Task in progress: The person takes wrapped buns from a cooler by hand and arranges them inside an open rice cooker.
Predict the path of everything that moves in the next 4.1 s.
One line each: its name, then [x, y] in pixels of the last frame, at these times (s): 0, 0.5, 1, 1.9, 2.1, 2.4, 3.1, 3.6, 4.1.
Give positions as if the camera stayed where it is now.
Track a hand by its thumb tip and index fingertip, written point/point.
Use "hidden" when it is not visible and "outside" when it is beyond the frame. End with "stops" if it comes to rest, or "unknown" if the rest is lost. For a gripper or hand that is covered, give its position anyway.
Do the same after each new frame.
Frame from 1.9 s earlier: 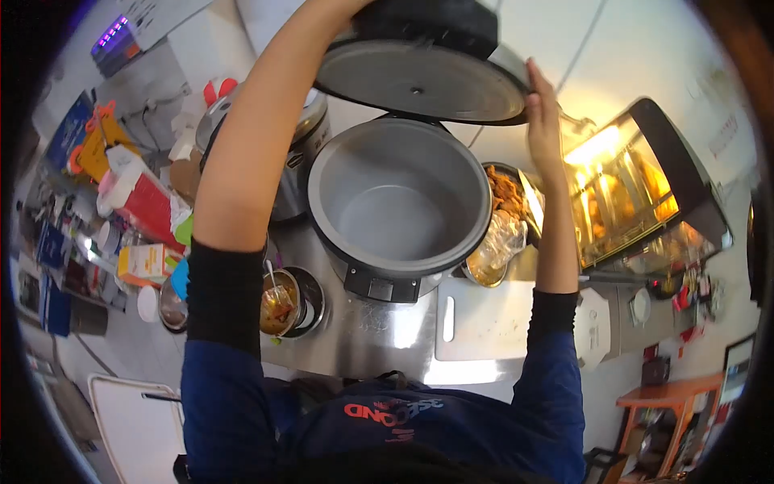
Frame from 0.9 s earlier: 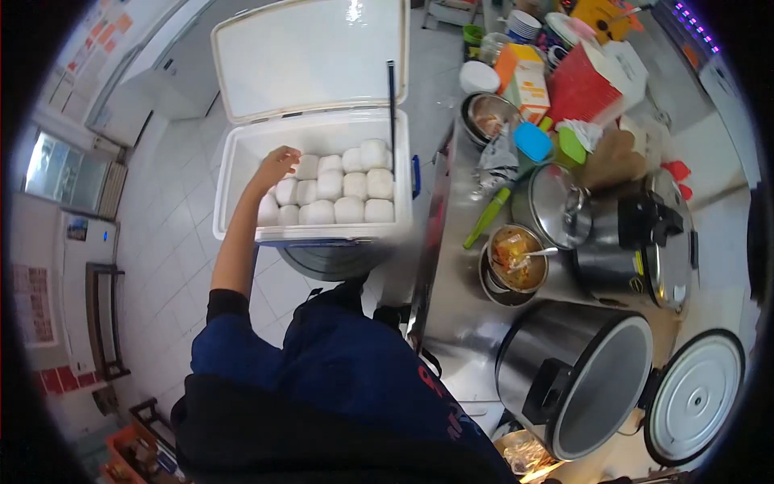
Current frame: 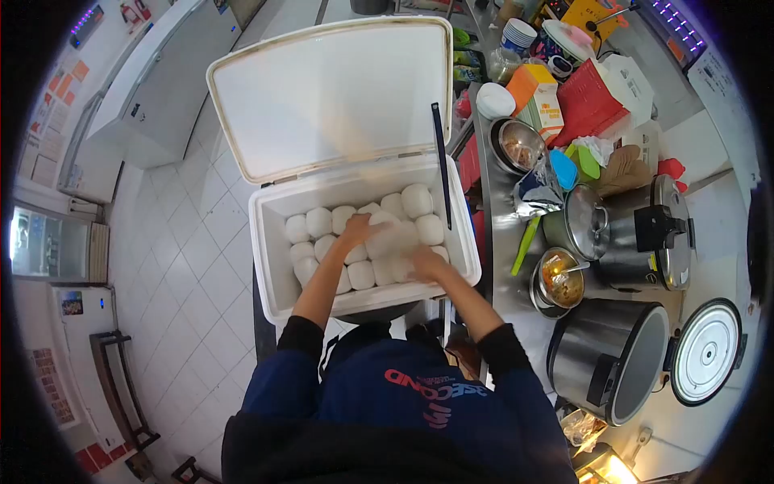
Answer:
wrapped white bun: hidden [406, 265] [533, 321] [616, 328] stops
wrapped white bun: [382, 226] [381, 238] [399, 258] [577, 291] [673, 334] [683, 368] [604, 339] [660, 376] hidden
wrapped white bun: hidden hidden [399, 277] [587, 309] [677, 353] [660, 416] outside outside hidden
left hand: [389, 228]/[373, 220] [388, 253]/[378, 227] [402, 275]/[405, 244] [583, 285]/[582, 275] [682, 333]/[673, 327] [690, 369]/[682, 365] [605, 332]/[608, 333] [676, 341]/[683, 338] [361, 252]/[348, 215]
right hand: [406, 274]/[403, 254] [408, 280]/[414, 255] [582, 338]/[586, 311] [657, 330]/[655, 324] [689, 360]/[685, 336] [669, 421]/[663, 407] outside outside [624, 371]/[635, 366]

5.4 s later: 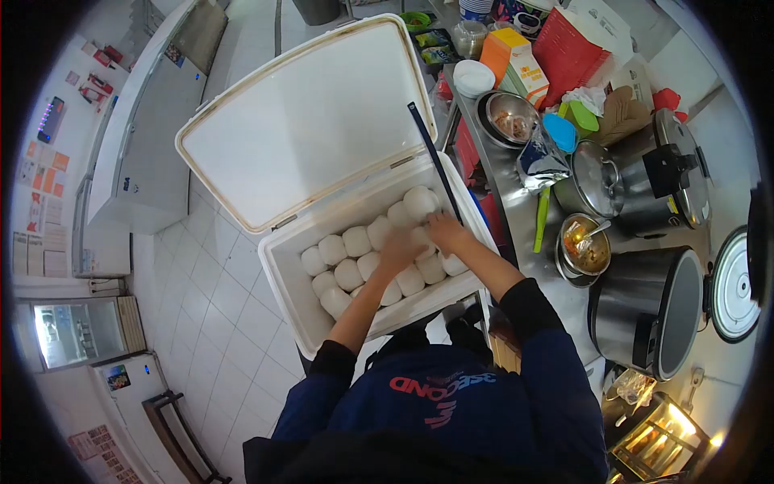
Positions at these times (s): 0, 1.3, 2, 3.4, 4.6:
pair of wrapped white buns: [450, 252] [429, 269] [704, 312] hidden [629, 309]
wrapped white bun: hidden [435, 210] [488, 242] [697, 314] [674, 331]
wrapped white bun: hidden [424, 207] [470, 231] [692, 283] hidden
left hand: [427, 249]/[412, 228] [425, 204]/[421, 200] [462, 230]/[472, 210] [701, 277]/[693, 273] [711, 276]/[703, 271]
right hand: [448, 246]/[430, 227] [423, 267]/[429, 242] [722, 324]/[713, 308] [715, 335]/[708, 312] [670, 339]/[675, 327]

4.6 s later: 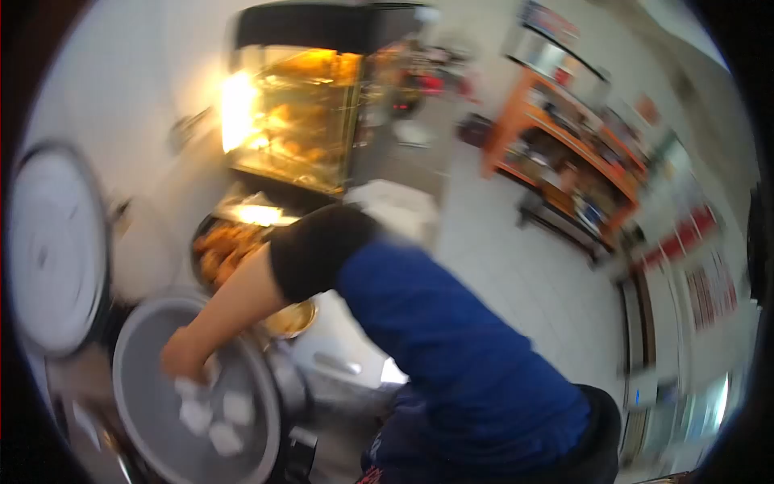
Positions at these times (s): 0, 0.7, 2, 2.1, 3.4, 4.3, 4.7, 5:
wrapped white bun: [197, 378] [198, 424] hidden hidden hidden hidden hidden hidden
wrapped white bun: hidden hidden hidden hidden outside outside [170, 472] [229, 373]
right hand: [212, 381]/[191, 373] [194, 434]/[173, 426] [212, 370]/[200, 375] [183, 379]/[173, 385] outside outside outside/[175, 462] [243, 375]/[238, 366]

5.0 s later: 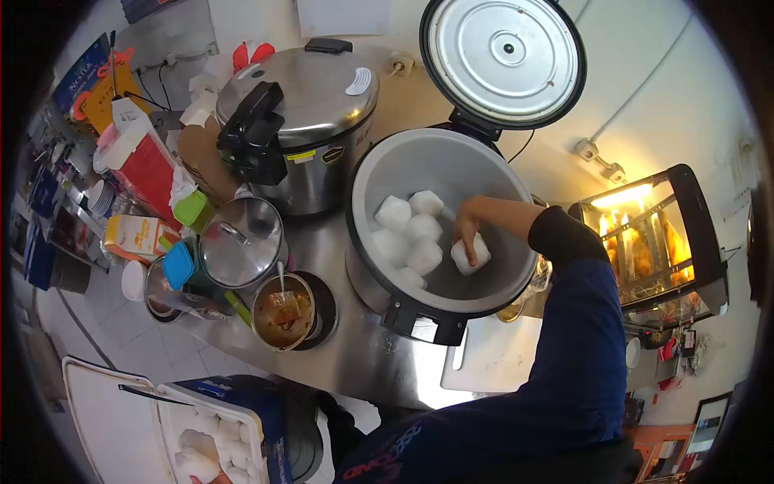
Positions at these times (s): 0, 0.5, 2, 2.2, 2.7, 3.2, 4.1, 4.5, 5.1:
wrapped white bun: [470, 253] hidden [453, 256] [453, 256] [453, 256] [453, 256] hidden hidden hidden
pair of wrapped white buns: [197, 457] [281, 345] hidden [449, 211] [457, 225] hidden hidden hidden hidden
left hand: [200, 453]/[202, 446] [246, 383]/[252, 341] [185, 441]/[176, 427] [189, 450]/[181, 437] [196, 471]/[189, 464] outside outside [253, 483]/[225, 480] [236, 482]/[224, 478]
right hand: [477, 267]/[468, 260] [412, 276]/[371, 229] [466, 253]/[468, 239] [458, 216]/[455, 197] [463, 224]/[462, 210] [475, 271]/[468, 242] [449, 242]/[442, 220] [246, 407]/[237, 395] [266, 475]/[250, 469]

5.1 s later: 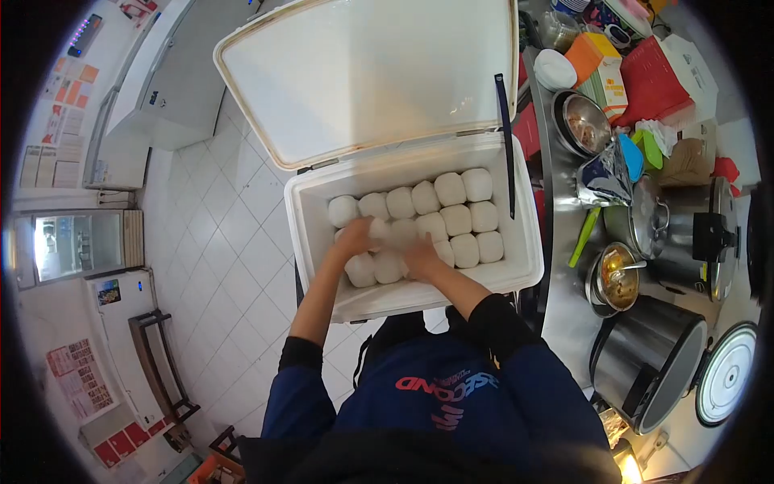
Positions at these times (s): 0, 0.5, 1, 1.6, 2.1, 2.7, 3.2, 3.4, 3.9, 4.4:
pair of wrapped white buns: hidden [413, 235] [416, 243] [656, 366] [683, 404] [661, 362] hidden hidden hidden hidden
wrapped white bun: hidden [389, 265] [390, 265] [453, 248] [617, 315] [585, 305] [708, 378] [697, 372] [687, 377] hidden
wrapped white bun: hidden [377, 273] [376, 274] [453, 244] [629, 316] [602, 307] [708, 374] [711, 364] [706, 346] [674, 352]
left hand: [384, 241]/[373, 219] [382, 277]/[364, 258] [380, 277]/[367, 261] [440, 240]/[456, 220] [634, 307]/[640, 298] [609, 303]/[607, 287] [717, 370]/[711, 360] [722, 356]/[715, 351] [714, 341]/[708, 331] [689, 344]/[698, 322]
right hand: [412, 276]/[407, 252] [414, 258]/[408, 225] [414, 260]/[411, 229] [656, 390]/[664, 339] [692, 410]/[690, 394] [663, 369]/[668, 353] [712, 393]/[706, 367] [702, 377]/[698, 363] [705, 355]/[695, 341] [681, 352]/[672, 347]

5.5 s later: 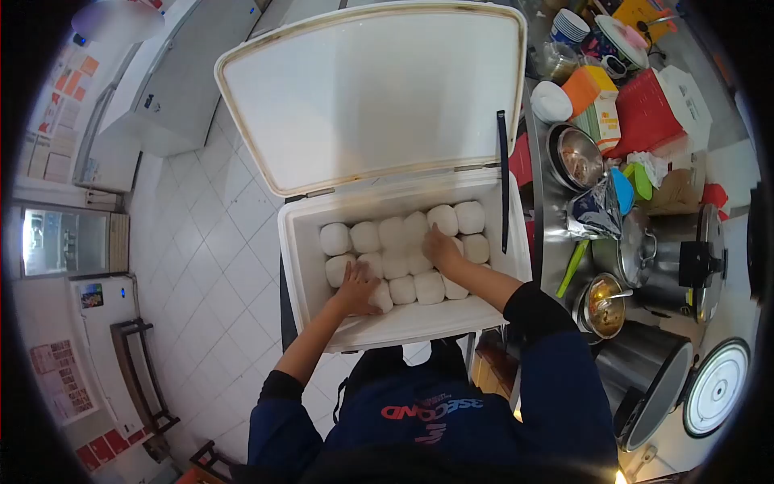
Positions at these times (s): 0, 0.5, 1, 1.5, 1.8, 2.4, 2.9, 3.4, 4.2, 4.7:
pair of wrapped white buns: hidden [439, 230] [432, 240] [407, 292] [404, 300] [432, 284] [599, 387] [666, 416] [652, 369] [647, 394]
pair of wrapped white buns: [350, 238] [342, 239] [354, 237] [357, 238] [359, 239] [348, 293] [471, 301] [651, 350] [624, 332] [614, 327]
left hand: [380, 311]/[376, 277] [356, 246]/[339, 238] [365, 242]/[345, 233] [371, 239]/[351, 234] [364, 236]/[357, 231] [337, 302]/[342, 281] [463, 310]/[477, 276] [669, 356]/[668, 335] [644, 333]/[634, 316] [634, 331]/[620, 313]
right hand: [440, 254]/[436, 247] [442, 254]/[439, 223] [429, 265]/[429, 234] [406, 306]/[401, 287] [400, 314]/[401, 298] [430, 287]/[421, 272] [594, 417]/[603, 369] [662, 424]/[666, 409] [649, 371]/[660, 356] [650, 398]/[654, 385]

